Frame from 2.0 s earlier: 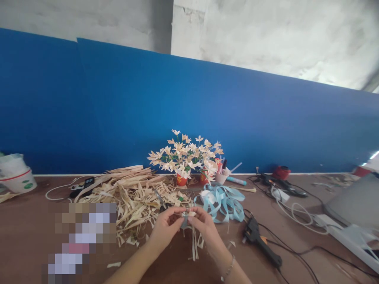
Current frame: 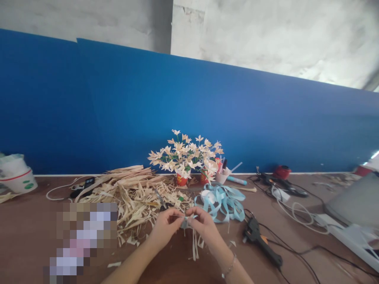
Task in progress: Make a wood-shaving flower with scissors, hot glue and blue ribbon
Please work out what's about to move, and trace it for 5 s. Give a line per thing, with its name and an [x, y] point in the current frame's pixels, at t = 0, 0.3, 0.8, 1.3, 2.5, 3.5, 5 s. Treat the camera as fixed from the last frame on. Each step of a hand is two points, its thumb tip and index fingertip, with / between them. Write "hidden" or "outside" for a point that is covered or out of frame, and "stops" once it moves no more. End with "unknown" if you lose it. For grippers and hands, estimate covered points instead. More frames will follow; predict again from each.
right hand: [190, 221]/[188, 217] [190, 223]/[186, 217] [193, 222]/[187, 219] [191, 224]/[189, 227] [190, 227]/[189, 229] [191, 222]/[187, 221] [192, 219]/[189, 220]

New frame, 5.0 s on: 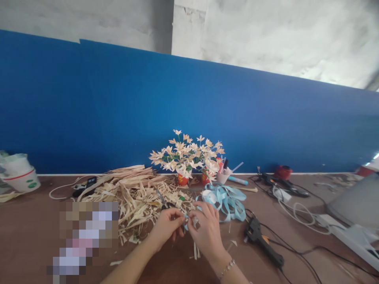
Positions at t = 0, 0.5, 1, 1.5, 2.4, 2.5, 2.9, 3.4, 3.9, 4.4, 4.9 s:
wood-shaving flower on a stem: [191, 222] [192, 221] [188, 224] [190, 224] [190, 224] [188, 223] [186, 226] [186, 221] [186, 221] [183, 221] [182, 220]
left hand: [188, 217]/[185, 220] [187, 220]/[186, 223] [188, 224]/[186, 226] [185, 222]/[185, 223] [185, 222]/[184, 223] [185, 224]/[184, 226] [186, 225]/[185, 228] [184, 218]/[183, 220] [182, 218]/[182, 218] [182, 216]/[177, 216] [182, 212]/[181, 215]
right hand: [194, 219]/[190, 219] [190, 223]/[189, 225] [189, 229]/[192, 231] [191, 227]/[189, 225] [192, 224]/[188, 227] [191, 227]/[188, 230] [190, 230]/[188, 233] [190, 220]/[187, 222] [189, 220]/[184, 222] [186, 219]/[183, 223] [186, 218]/[182, 220]

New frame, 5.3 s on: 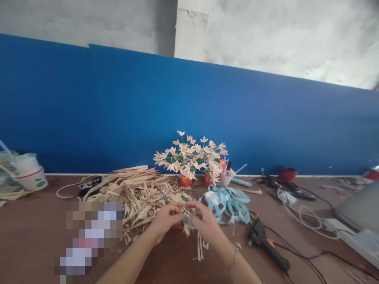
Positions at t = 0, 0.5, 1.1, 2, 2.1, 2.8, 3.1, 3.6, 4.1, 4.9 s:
wood-shaving flower on a stem: [187, 227] [182, 232] [182, 220] [183, 221] [183, 221] [184, 225] [183, 224] [186, 225] [186, 225] [187, 228]
right hand: [191, 216]/[184, 207] [186, 224]/[181, 216] [186, 218]/[186, 217] [189, 218]/[186, 221] [189, 218]/[186, 221] [188, 223]/[187, 222] [191, 219]/[188, 222] [191, 225]/[189, 229] [191, 225]/[189, 227] [186, 222]/[186, 227]

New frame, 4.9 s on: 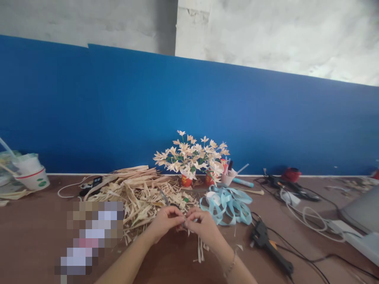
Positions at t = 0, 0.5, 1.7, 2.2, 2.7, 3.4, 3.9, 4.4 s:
wood-shaving flower on a stem: [187, 229] [187, 227] [185, 236] [186, 227] [185, 222] stops
black hot glue gun: [266, 244] [266, 244] [266, 244] [266, 244] [266, 244] [266, 244] [264, 241] [289, 230]
right hand: [186, 222]/[186, 228] [187, 220]/[187, 225] [186, 219]/[181, 219] [188, 210]/[189, 214] [187, 211]/[188, 216] [267, 232]/[261, 223] [277, 256]/[269, 237] [278, 228]/[278, 227]

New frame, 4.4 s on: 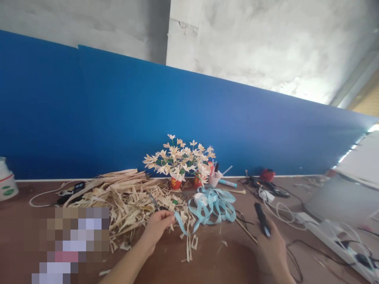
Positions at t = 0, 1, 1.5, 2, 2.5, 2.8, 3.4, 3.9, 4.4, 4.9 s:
wood-shaving flower on a stem: [172, 225] [171, 230] [171, 230] [172, 231] [171, 232] [170, 231] [171, 232] [172, 232] stops
black hot glue gun: [264, 222] [218, 225] [193, 227] [194, 227] [194, 230] [195, 230] [195, 230] [206, 224] [242, 231] [246, 236]
left hand: [175, 217]/[175, 220] [177, 219]/[176, 223] [176, 220]/[174, 221] [177, 223]/[175, 225] [178, 223]/[175, 226] [177, 223]/[174, 224] [177, 223]/[175, 225] [179, 223]/[176, 230] stops

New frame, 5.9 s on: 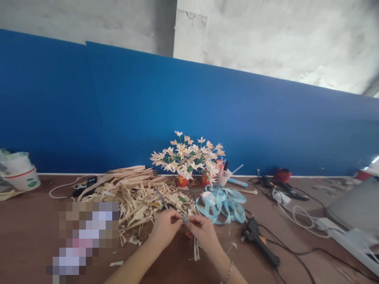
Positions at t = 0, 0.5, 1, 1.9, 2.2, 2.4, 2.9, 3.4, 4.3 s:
wood-shaving flower on a stem: [182, 223] [182, 224] [184, 222] [174, 221] [169, 238] [163, 241] [159, 238] [157, 230] [162, 225]
black-handled scissors: [165, 204] [165, 204] [165, 204] [165, 204] [165, 204] [165, 205] [170, 206] [183, 217] [173, 248]
left hand: [181, 220]/[183, 222] [179, 220]/[180, 223] [180, 221]/[182, 226] [174, 214]/[179, 215] [172, 226]/[171, 226] [166, 231]/[164, 232] [161, 224]/[158, 231] [158, 219]/[157, 218] [158, 217]/[156, 217]
right hand: [183, 220]/[182, 223] [182, 219]/[181, 222] [186, 220]/[186, 225] [192, 210]/[190, 216] [183, 201]/[181, 204] [169, 212]/[168, 205] [175, 211]/[171, 206] [179, 217]/[176, 208] [168, 246]/[167, 235]

